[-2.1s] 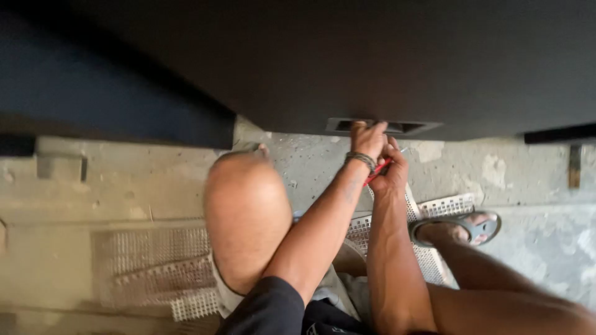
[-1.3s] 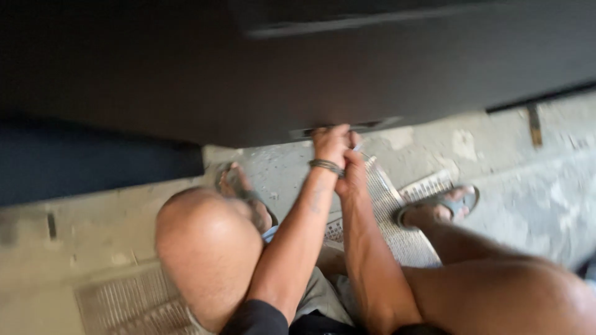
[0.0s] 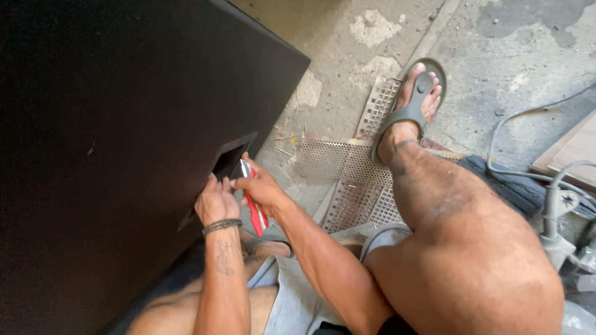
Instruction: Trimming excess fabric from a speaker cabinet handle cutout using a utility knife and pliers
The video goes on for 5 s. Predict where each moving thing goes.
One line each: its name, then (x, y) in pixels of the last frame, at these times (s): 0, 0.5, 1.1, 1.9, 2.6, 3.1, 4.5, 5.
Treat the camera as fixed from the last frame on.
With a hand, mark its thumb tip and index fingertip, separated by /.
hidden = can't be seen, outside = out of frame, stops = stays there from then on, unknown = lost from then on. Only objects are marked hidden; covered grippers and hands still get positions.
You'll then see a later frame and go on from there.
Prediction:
red utility knife: (254, 199) (248, 198) (249, 189) (257, 189) (250, 177) (296, 135) (301, 127) (303, 127)
black plastic recessed speaker handle: (221, 179) (224, 182) (201, 189) (201, 190) (201, 188) (204, 192) (204, 181) (194, 175)
left hand: (209, 171)/(207, 177) (215, 174)/(215, 182) (207, 178)/(208, 179) (207, 183)/(193, 183) (207, 183)/(201, 188) (208, 190)/(196, 188) (210, 180)/(206, 183) (197, 174)/(199, 180)
right hand: (234, 185)/(244, 155) (232, 188)/(242, 155) (239, 178)/(246, 150) (245, 178)/(252, 150) (239, 165)/(247, 147) (287, 142)/(300, 129) (294, 131)/(306, 121) (301, 132)/(302, 124)

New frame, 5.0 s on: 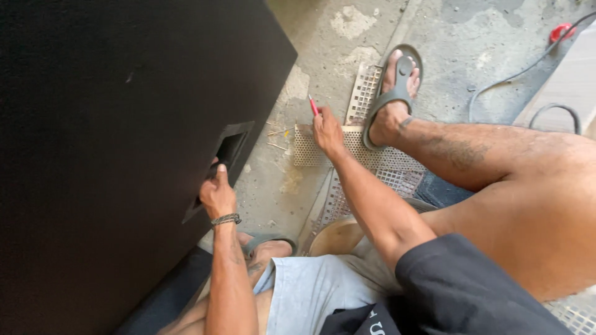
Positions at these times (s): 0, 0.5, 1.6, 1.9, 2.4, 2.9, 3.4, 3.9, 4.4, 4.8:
red utility knife: (317, 113) (314, 116) (273, 153) (271, 158) (268, 159) (272, 155) (271, 153) (273, 149) (281, 146) (281, 146)
black plastic recessed speaker handle: (219, 170) (232, 175) (294, 217) stops
left hand: (221, 169)/(221, 176) (241, 175)/(242, 188) (266, 162)/(231, 158) (269, 159)/(243, 156) (265, 160)/(240, 167) (264, 156)/(236, 168) (268, 156)/(236, 170) (267, 154)/(234, 171) (268, 152)/(232, 166) (269, 155)/(232, 165)
right hand: (317, 117)/(315, 110) (313, 120)/(310, 120) (272, 159)/(266, 145) (269, 162)/(262, 149) (269, 164)/(259, 151) (271, 160)/(258, 146) (270, 159)/(262, 146) (270, 157)/(263, 147) (275, 145)/(275, 141) (278, 148)/(279, 145)

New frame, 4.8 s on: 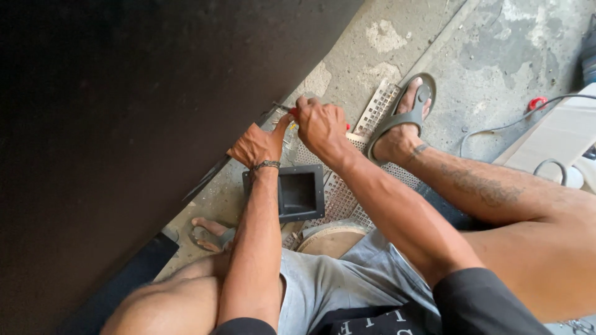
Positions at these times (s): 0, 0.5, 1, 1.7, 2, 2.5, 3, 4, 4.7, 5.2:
red utility knife: (307, 114) (301, 118) (295, 124) (298, 122) (298, 121) (297, 120) (300, 121) (294, 122) (296, 121) (300, 120)
right hand: (304, 115)/(305, 113) (295, 121)/(300, 116) (285, 132)/(292, 130) (288, 131)/(289, 123) (288, 129)/(288, 122) (288, 128)/(292, 121) (295, 127)/(300, 123) (287, 130)/(284, 125) (292, 128)/(296, 121) (296, 120)/(300, 121)

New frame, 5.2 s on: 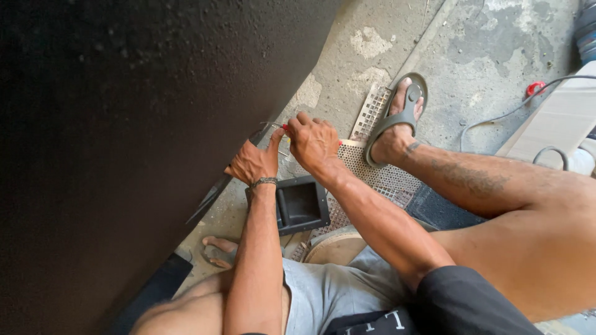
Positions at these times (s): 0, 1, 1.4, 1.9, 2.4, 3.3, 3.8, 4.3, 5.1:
right hand: (292, 131)/(295, 132) (285, 142)/(290, 138) (287, 141)/(291, 139) (286, 144)/(292, 141) (287, 138)/(291, 136) (282, 139)/(290, 141) (284, 134)/(290, 138) (284, 130)/(282, 141) (284, 132)/(285, 139)

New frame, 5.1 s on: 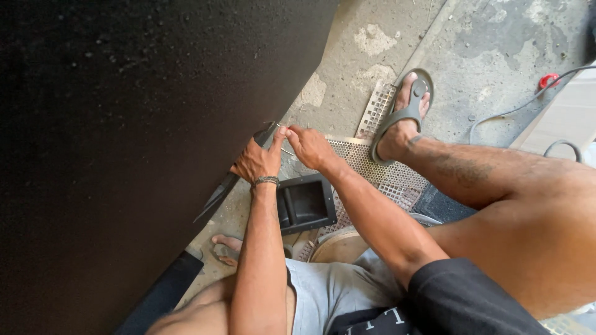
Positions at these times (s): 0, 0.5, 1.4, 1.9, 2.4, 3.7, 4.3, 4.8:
red utility knife: (289, 132) (291, 146) (289, 161) (287, 138) (288, 137) (301, 119) (298, 115) (295, 112)
left hand: (284, 132)/(251, 131) (284, 132)/(250, 132) (283, 134)/(253, 134) (283, 138)/(257, 137) (288, 143)/(252, 131) (292, 157)/(257, 136) (290, 156)/(254, 134) (287, 156)/(252, 132)
right hand: (287, 132)/(288, 138) (291, 130)/(288, 158) (284, 131)/(283, 165) (284, 138)/(291, 144) (288, 139)/(294, 144) (295, 124)/(308, 121) (291, 123)/(305, 117) (283, 120)/(301, 113)

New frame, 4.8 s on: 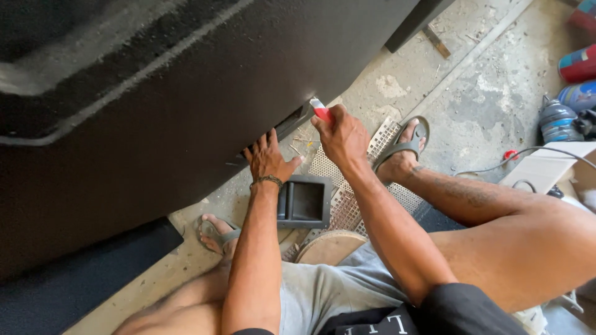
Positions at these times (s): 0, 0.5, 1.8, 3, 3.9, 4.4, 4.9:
red utility knife: (324, 115) (315, 134) (320, 121) (313, 130) (322, 122) (318, 130) (311, 129)
right hand: (313, 118)/(328, 119) (310, 139)/(318, 138) (312, 129)/(320, 127) (307, 135)/(310, 135) (311, 127)/(318, 129) (308, 135)/(317, 135) (305, 136)/(311, 136)

